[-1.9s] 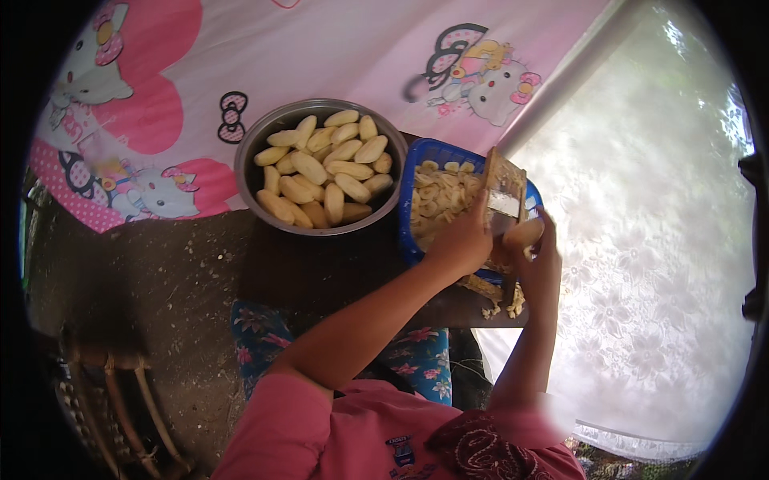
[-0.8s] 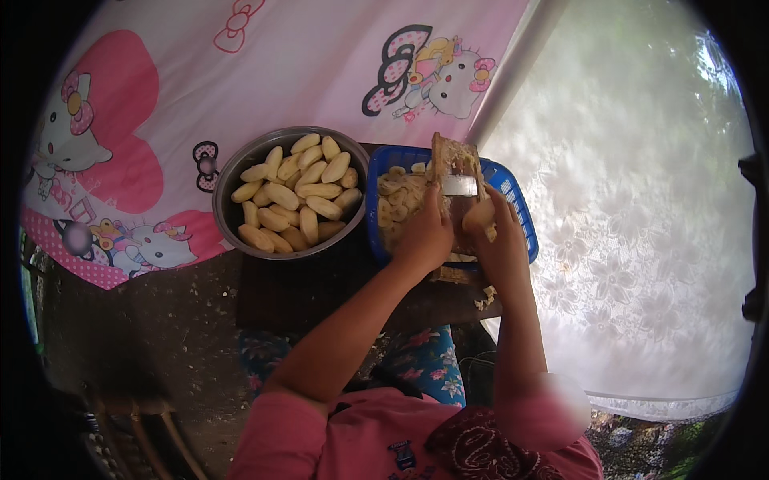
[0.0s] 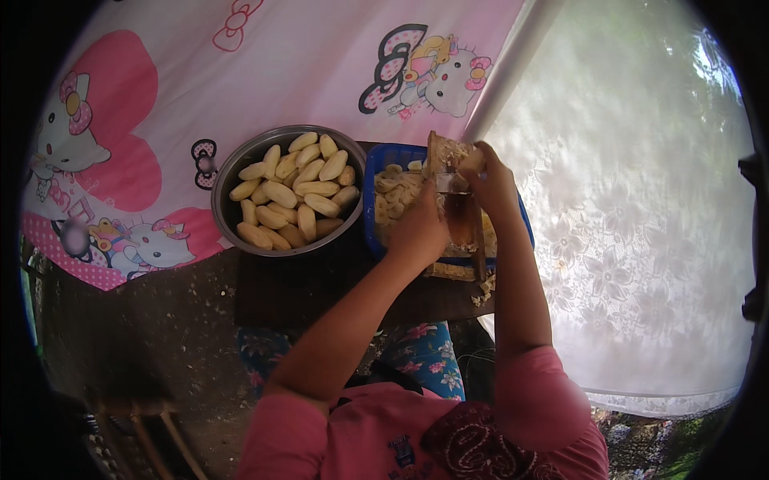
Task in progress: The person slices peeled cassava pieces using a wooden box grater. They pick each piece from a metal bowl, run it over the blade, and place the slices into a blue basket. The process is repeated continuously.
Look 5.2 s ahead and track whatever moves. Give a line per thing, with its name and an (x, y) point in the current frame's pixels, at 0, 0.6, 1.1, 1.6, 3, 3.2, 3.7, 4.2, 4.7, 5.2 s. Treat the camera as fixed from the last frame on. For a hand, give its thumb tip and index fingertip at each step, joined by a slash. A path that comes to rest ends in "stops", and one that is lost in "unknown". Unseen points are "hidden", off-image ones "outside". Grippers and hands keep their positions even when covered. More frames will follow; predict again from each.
peeled cassava piece: (472, 162) (476, 195) (475, 189) (472, 186) (472, 157) (471, 217) (470, 221) (465, 226) (464, 227) (466, 217)
left hand: (439, 214)/(425, 181) (440, 214)/(428, 183) (440, 215)/(428, 183) (437, 218)/(425, 188) (439, 222)/(427, 190) (439, 221)/(428, 189) (438, 219)/(428, 184) (436, 223)/(425, 190) stops
right hand: (464, 174)/(477, 147) (468, 201)/(482, 169) (469, 198)/(482, 167) (468, 196)/(481, 165) (469, 172)/(482, 148) (467, 222)/(482, 191) (465, 226)/(479, 194) (459, 233)/(475, 203) (459, 234)/(476, 203) (460, 226)/(477, 194)

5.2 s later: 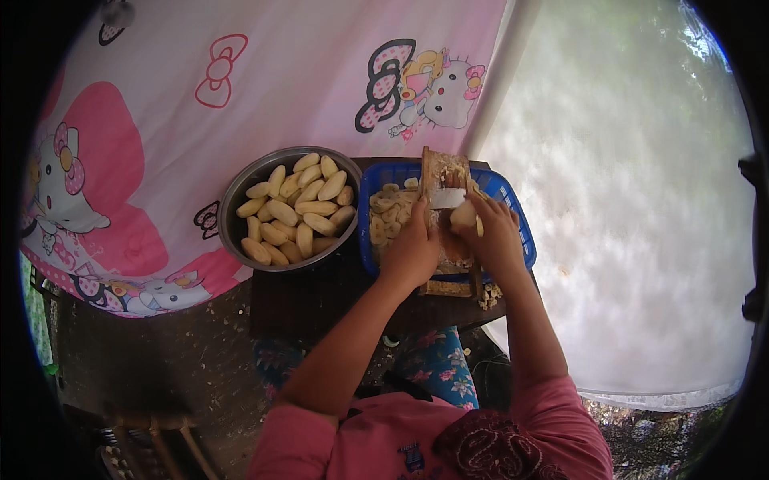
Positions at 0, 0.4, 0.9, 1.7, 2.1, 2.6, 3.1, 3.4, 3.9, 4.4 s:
peeled cassava piece: (463, 216) (460, 182) (458, 178) (461, 194) (459, 175) (459, 181) (458, 188) (456, 186) (460, 218) (458, 177)
right hand: (458, 225)/(469, 192) (455, 198)/(468, 165) (453, 190)/(463, 159) (454, 208)/(459, 174) (452, 189)/(456, 161) (451, 195)/(458, 170) (452, 209)/(458, 179) (450, 201)/(454, 171) (455, 230)/(457, 196) (457, 179)/(460, 158)

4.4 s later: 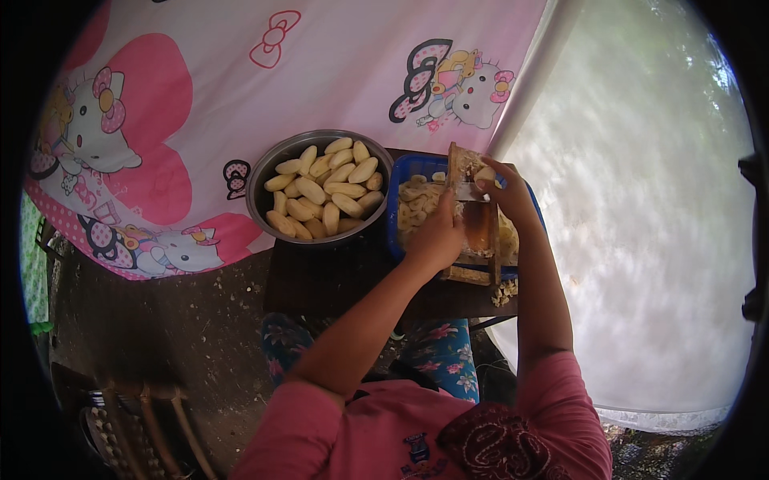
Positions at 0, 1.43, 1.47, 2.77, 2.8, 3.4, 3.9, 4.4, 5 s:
wooden slicer with metal blade: (473, 211) (394, 160) (393, 160) (453, 206) stops
peeled cassava piece: (484, 175) (431, 111) (430, 111) (460, 173) (461, 168) (460, 162) (459, 164) (459, 164) (461, 180)
left hand: (456, 219)/(446, 191) (375, 150)/(377, 137) (374, 150)/(376, 137) (441, 215)/(424, 186) stops
right hand: (483, 177)/(488, 157) (430, 214)/(429, 183) (427, 211)/(426, 181) (460, 183)/(465, 158) (459, 181)/(465, 158) (456, 173)/(461, 153) (455, 174)/(461, 155) (455, 176)/(462, 159) (456, 186)/(462, 169)

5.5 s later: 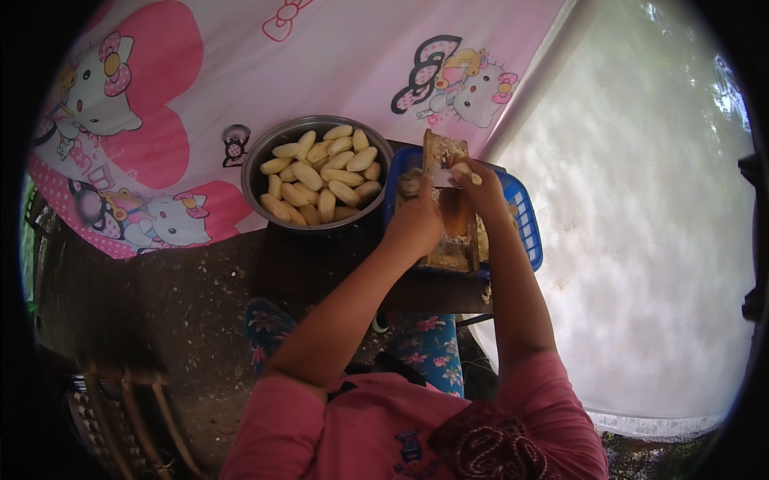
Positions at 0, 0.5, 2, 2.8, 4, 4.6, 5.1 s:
peeled cassava piece: (460, 170) (461, 163) (456, 176) (459, 193) (457, 174) (457, 189) (459, 192)
right hand: (454, 175)/(460, 160) (454, 168)/(458, 160) (459, 173)/(465, 159) (456, 197)/(465, 182) (453, 177)/(457, 166) (453, 191)/(459, 180) (454, 192)/(459, 184)

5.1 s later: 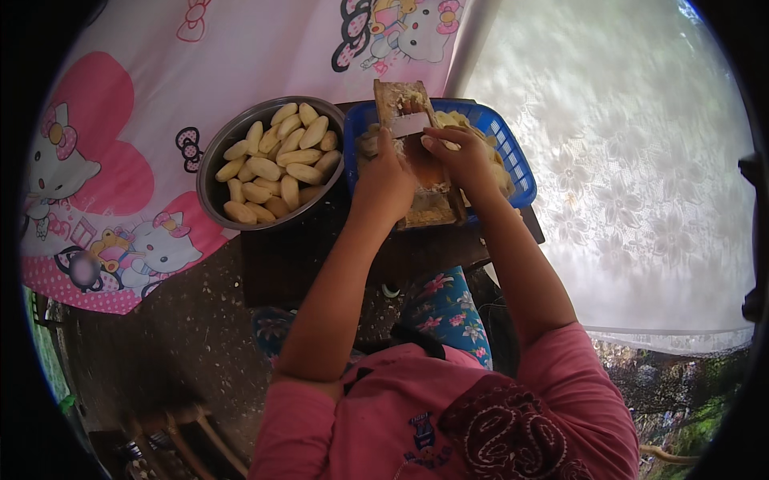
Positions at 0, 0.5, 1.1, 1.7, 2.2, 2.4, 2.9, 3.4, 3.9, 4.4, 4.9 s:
peeled cassava piece: (429, 139) (424, 118) (417, 120) hidden hidden hidden hidden hidden hidden hidden hidden
peeled cassava piece: (298, 157) (298, 157) (298, 157) (298, 157) (298, 157) (298, 157) (307, 159) (403, 114) (436, 111) (442, 129) (440, 129)
left hand: (400, 159)/(381, 134) (399, 156)/(379, 132) (398, 159)/(377, 131) (399, 153)/(380, 128) (268, 139)/(264, 128) (276, 155)/(275, 140) (302, 171)/(292, 160) (372, 116)/(373, 126) (403, 165)/(379, 132) stops
right hand: (423, 140)/(427, 130) (421, 119)/(421, 113) (412, 122)/(415, 119) (424, 109)/(434, 100) (520, 211)/(520, 211) (522, 210)/(522, 210) (552, 167)/(551, 160) (401, 127)/(415, 80) (428, 127)/(438, 90) (439, 138)/(445, 102) (435, 138)/(444, 102)

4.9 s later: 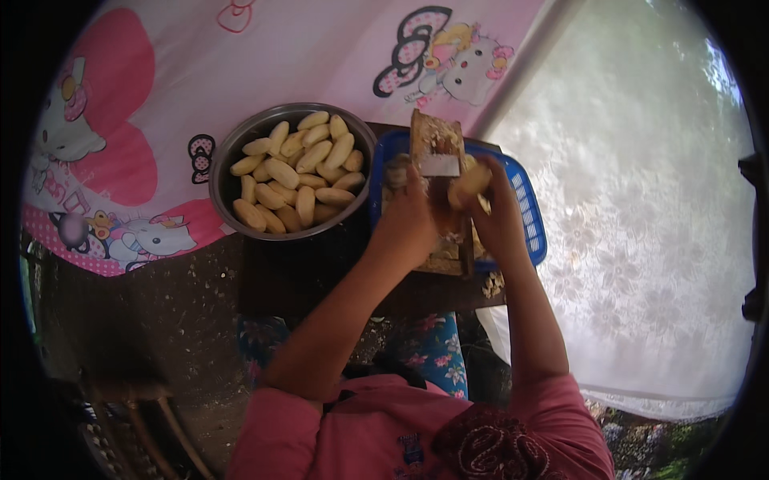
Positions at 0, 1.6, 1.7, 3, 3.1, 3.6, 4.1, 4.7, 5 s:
peeled cassava piece: (470, 184) (458, 135) (459, 134) (476, 203) (470, 167) (469, 184) (466, 179) (455, 139) (464, 204)
left hand: (423, 210)/(403, 167) (426, 213)/(414, 191) (425, 212)/(413, 190) (437, 211)/(423, 185) (436, 210)/(422, 184) (433, 209)/(419, 182) stops
right hand: (461, 189)/(477, 153) (457, 158)/(471, 126) (455, 151)/(469, 121) (471, 205)/(483, 166) (468, 177)/(479, 143) (467, 189)/(480, 154) (463, 186)/(476, 154) (452, 154)/(465, 124) (459, 207)/(469, 172)

